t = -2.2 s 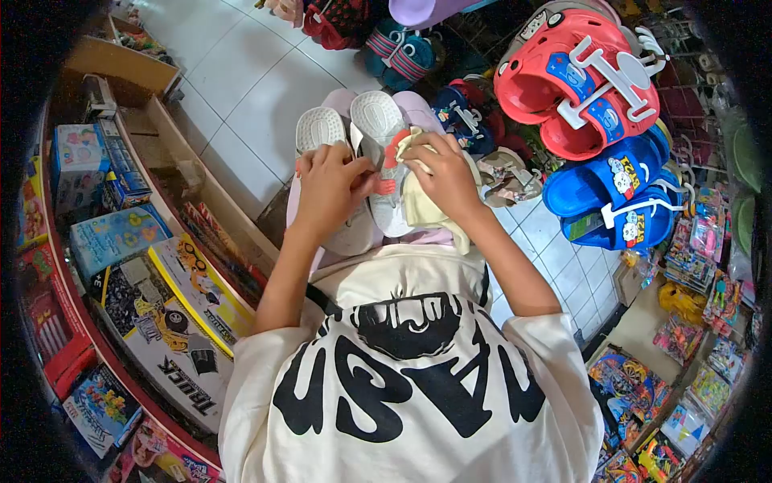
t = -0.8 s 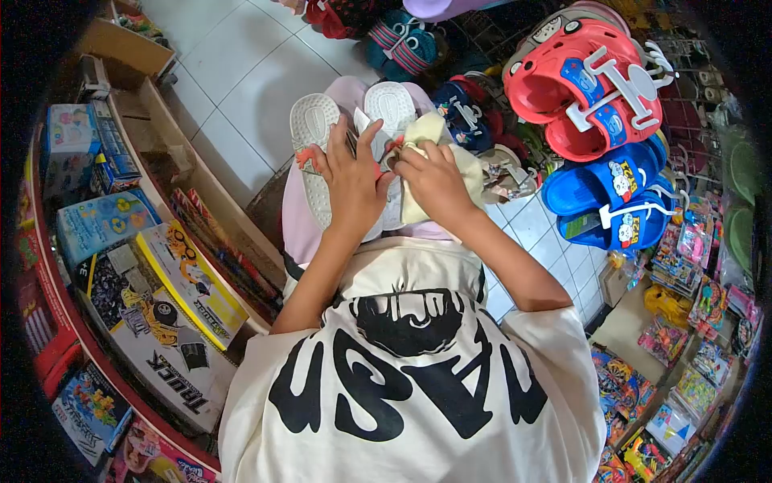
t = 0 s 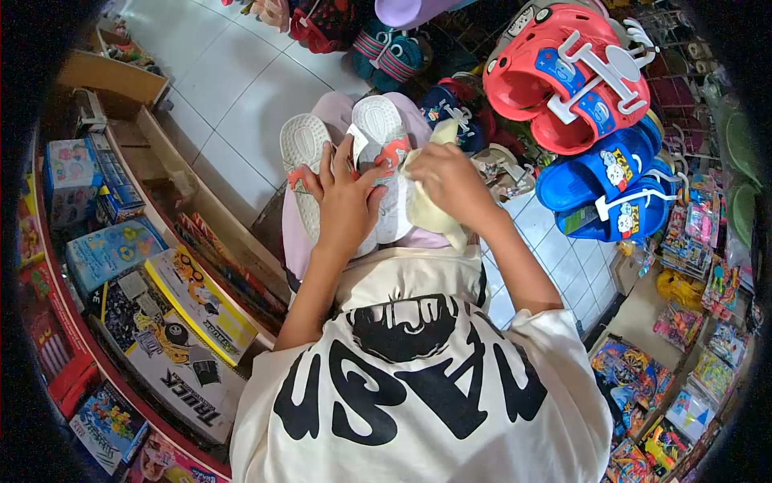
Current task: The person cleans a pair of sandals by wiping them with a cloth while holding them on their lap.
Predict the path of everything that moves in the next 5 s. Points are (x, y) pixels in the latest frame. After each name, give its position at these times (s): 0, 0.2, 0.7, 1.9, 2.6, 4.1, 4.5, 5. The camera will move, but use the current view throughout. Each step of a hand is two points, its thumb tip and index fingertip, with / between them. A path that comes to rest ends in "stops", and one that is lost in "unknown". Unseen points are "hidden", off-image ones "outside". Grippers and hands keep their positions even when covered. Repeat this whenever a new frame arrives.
pale yellow cloth: (428, 193) (434, 165) (432, 165) (430, 175) (455, 205) (446, 226) (464, 198) (468, 243)
white sandal with coral straps: (386, 167) (386, 167) (387, 166) (385, 171) (387, 171) (393, 173) (410, 154) (415, 158)
white sandal with coral straps: (316, 181) (317, 180) (319, 179) (317, 185) (313, 185) (322, 192) (334, 188) (334, 188)
left hand: (379, 191)/(382, 173) (378, 193)/(383, 175) (379, 192)/(380, 175) (367, 199)/(380, 173) (368, 196)/(390, 165) (389, 199)/(380, 182) (424, 172)/(412, 147) (420, 171)/(429, 133)
right hand: (424, 178)/(412, 168) (408, 157)/(396, 140) (416, 140)/(411, 128) (417, 170)/(405, 155) (410, 219)/(401, 206) (449, 223)/(440, 212) (457, 186)/(456, 166) (469, 230)/(457, 218)

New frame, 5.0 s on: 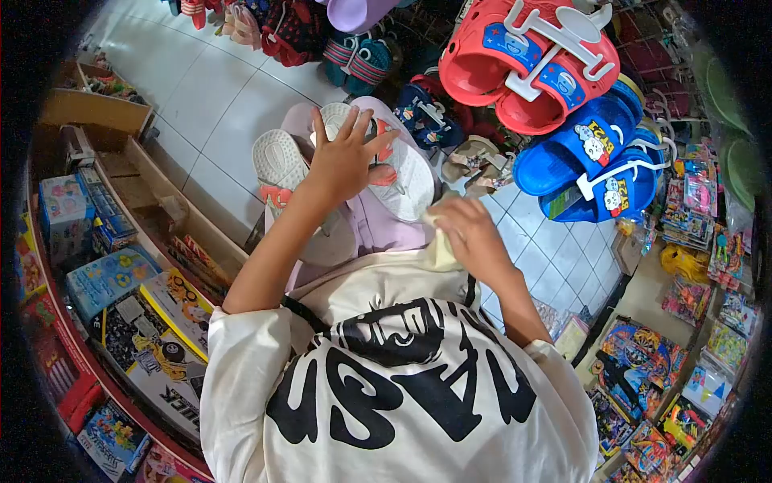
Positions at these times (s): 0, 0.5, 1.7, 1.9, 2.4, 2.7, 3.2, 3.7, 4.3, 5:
pale yellow cloth: (444, 239) (431, 222) (430, 219) (427, 208) (426, 230) (430, 229) (435, 205) (428, 214) (434, 228) (420, 202)
white sandal with coral straps: (384, 159) (383, 159) (383, 155) (383, 156) (381, 159) (384, 160) (390, 151) (387, 154) (385, 157) (364, 159)
left hand: (390, 172)/(395, 132) (391, 170)/(392, 134) (393, 169)/(381, 113) unknown
right hand: (443, 226)/(430, 215) (430, 226)/(418, 212) (408, 224)/(398, 201) (393, 224)/(388, 202) (411, 213)/(412, 204) (424, 213)/(423, 203) (389, 210)/(384, 190) (400, 213)/(397, 199) (420, 209)/(420, 200) (405, 188)/(397, 172)

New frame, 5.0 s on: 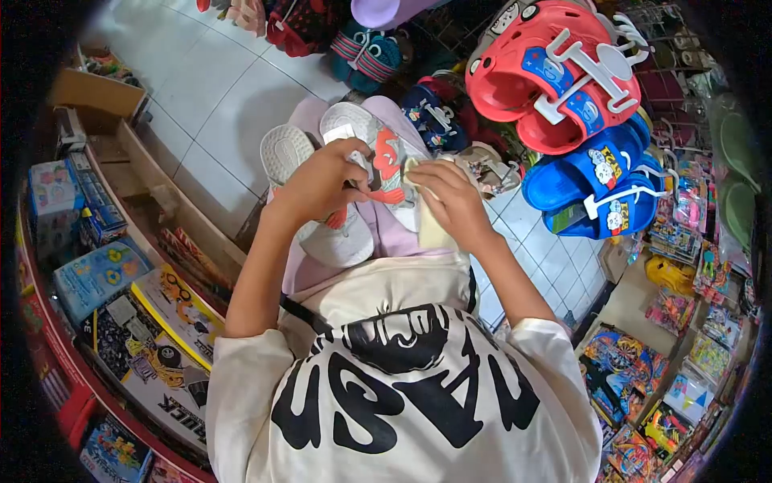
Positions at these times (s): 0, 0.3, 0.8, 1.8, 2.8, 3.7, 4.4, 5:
pale yellow cloth: (434, 211) (442, 223) (445, 196) (458, 177) (491, 223) (431, 218) (431, 229) (468, 213)
white sandal with coral straps: (380, 163) (385, 172) (385, 169) (389, 165) (403, 230) (373, 231) (369, 228) (376, 225)
white sandal with coral straps: (314, 197) (314, 197) (314, 197) (314, 197) (331, 177) (355, 139) stops
left hand: (361, 200)/(360, 190) (361, 200)/(364, 191) (363, 204)/(361, 195) (399, 205)/(380, 176) (384, 256)/(391, 186) (365, 261)/(334, 199) (355, 265)/(343, 200) (348, 265)/(336, 195)
right hand: (420, 196)/(413, 179) (415, 210)/(418, 186) (438, 194)/(438, 160) (468, 155)/(465, 132) (509, 213)/(503, 173) (398, 242)/(371, 231) (412, 241)/(398, 220) (476, 190)/(468, 165)

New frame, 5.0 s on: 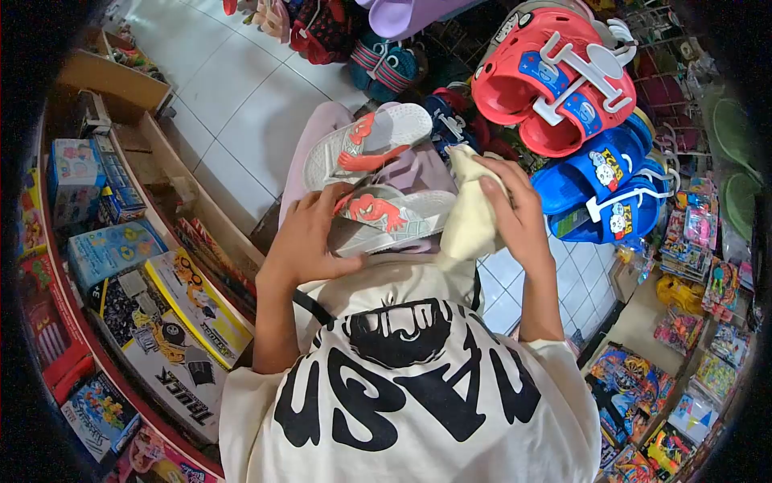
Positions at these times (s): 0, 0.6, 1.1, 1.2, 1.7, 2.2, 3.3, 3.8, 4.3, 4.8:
pale yellow cloth: (470, 208) (460, 210) (442, 217) (445, 219) (447, 223) (397, 184) (489, 210) (497, 209) (498, 207) (442, 199)
white sandal with coral straps: (384, 217) (384, 194) (386, 188) (389, 188) (394, 186) (354, 201) (387, 208) (394, 220) (389, 203) (387, 215)
white sandal with coral straps: (367, 145) (367, 145) (367, 145) (367, 145) (367, 145) (367, 145) (367, 145) (367, 145) (371, 142) (369, 172)
left hand: (356, 254)/(348, 186) (352, 212)/(351, 176) (376, 203)/(384, 171) (377, 205)/(386, 173) (371, 203)/(377, 172) (337, 218)/(316, 200) (356, 213)/(335, 199) (378, 237)/(372, 207) (394, 229)/(375, 176) (387, 233)/(385, 209)
right hand: (479, 186)/(471, 163) (457, 195)/(457, 174) (433, 210)/(435, 183) (439, 208)/(445, 183) (458, 191)/(456, 176) (375, 226)/(343, 208) (509, 202)/(503, 174) (516, 198)/(514, 173) (513, 199)/(512, 173) (455, 195)/(433, 174)

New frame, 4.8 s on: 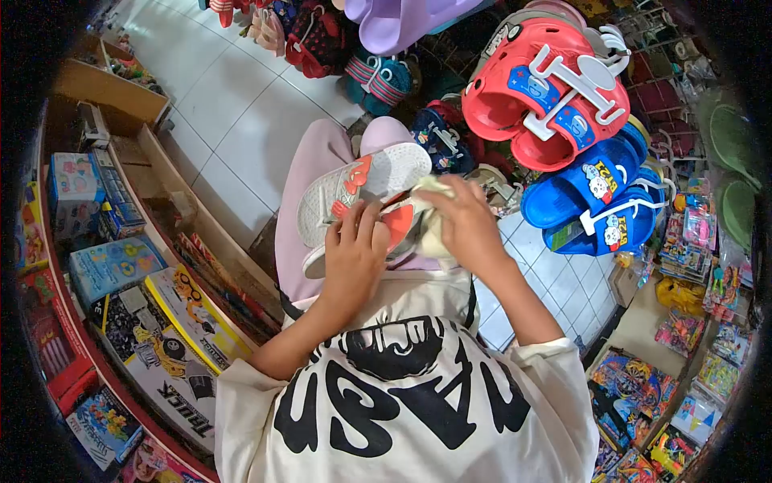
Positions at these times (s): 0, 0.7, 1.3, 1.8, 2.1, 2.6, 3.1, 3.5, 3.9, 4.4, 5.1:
pale yellow cloth: (434, 217) (443, 222) (441, 226) (437, 227) (441, 229) (440, 221) (443, 228) (435, 192) (410, 218) (426, 210) (380, 209)
white sandal with coral straps: (380, 234) (390, 232) (388, 235) (378, 238) (384, 235) (377, 229) (377, 229) (361, 225) (359, 241) (352, 226) (329, 237)
left hand: (380, 252)/(377, 229) (414, 260)/(402, 203) (407, 263)/(415, 209) (401, 264)/(409, 210) (401, 267)/(408, 213) (401, 262)/(407, 207) (397, 264)/(398, 206) (338, 269)/(303, 234) (344, 268)/(321, 252) (331, 250)/(309, 230) (329, 246)/(304, 229)
right hand: (447, 213)/(424, 192) (445, 201)/(446, 187) (449, 200)/(442, 187) (443, 213)/(425, 195) (450, 207)/(445, 191) (444, 198)/(440, 186) (446, 196)/(443, 189) (439, 193)/(429, 169) (408, 234)/(388, 223) (419, 230)/(402, 214) (338, 243)/(325, 223)

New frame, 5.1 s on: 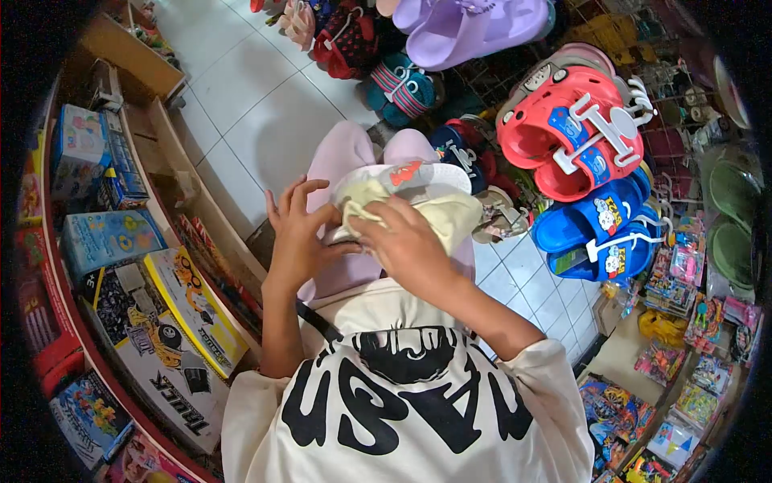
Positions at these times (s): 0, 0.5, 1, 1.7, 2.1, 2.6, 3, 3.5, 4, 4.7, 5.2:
pale yellow cloth: (416, 217) (412, 217) (502, 234) (466, 213) (484, 200) (462, 209) (502, 257) (493, 245) (545, 219) (466, 200) (473, 216)
white sandal with coral straps: (368, 238) (357, 237) (399, 265) (418, 269) stops
left hand: (355, 248)/(332, 227) (351, 246)/(323, 239) (364, 250)/(337, 229) (395, 198)/(400, 168) (463, 229)/(457, 208) (459, 205)/(428, 200) (502, 225)/(492, 208) (492, 227)/(486, 191) (512, 197)/(509, 192) (449, 236)/(462, 215) (473, 244)/(463, 226)
right hand: (370, 245)/(360, 224) (371, 242)/(349, 220) (523, 219)/(517, 195) (461, 201)/(457, 192) (493, 180)/(497, 155) (486, 237)/(487, 211) (527, 231)/(555, 217) (537, 229)/(535, 217) (575, 233)/(581, 217) (462, 246)/(468, 199) (456, 287)/(499, 219)

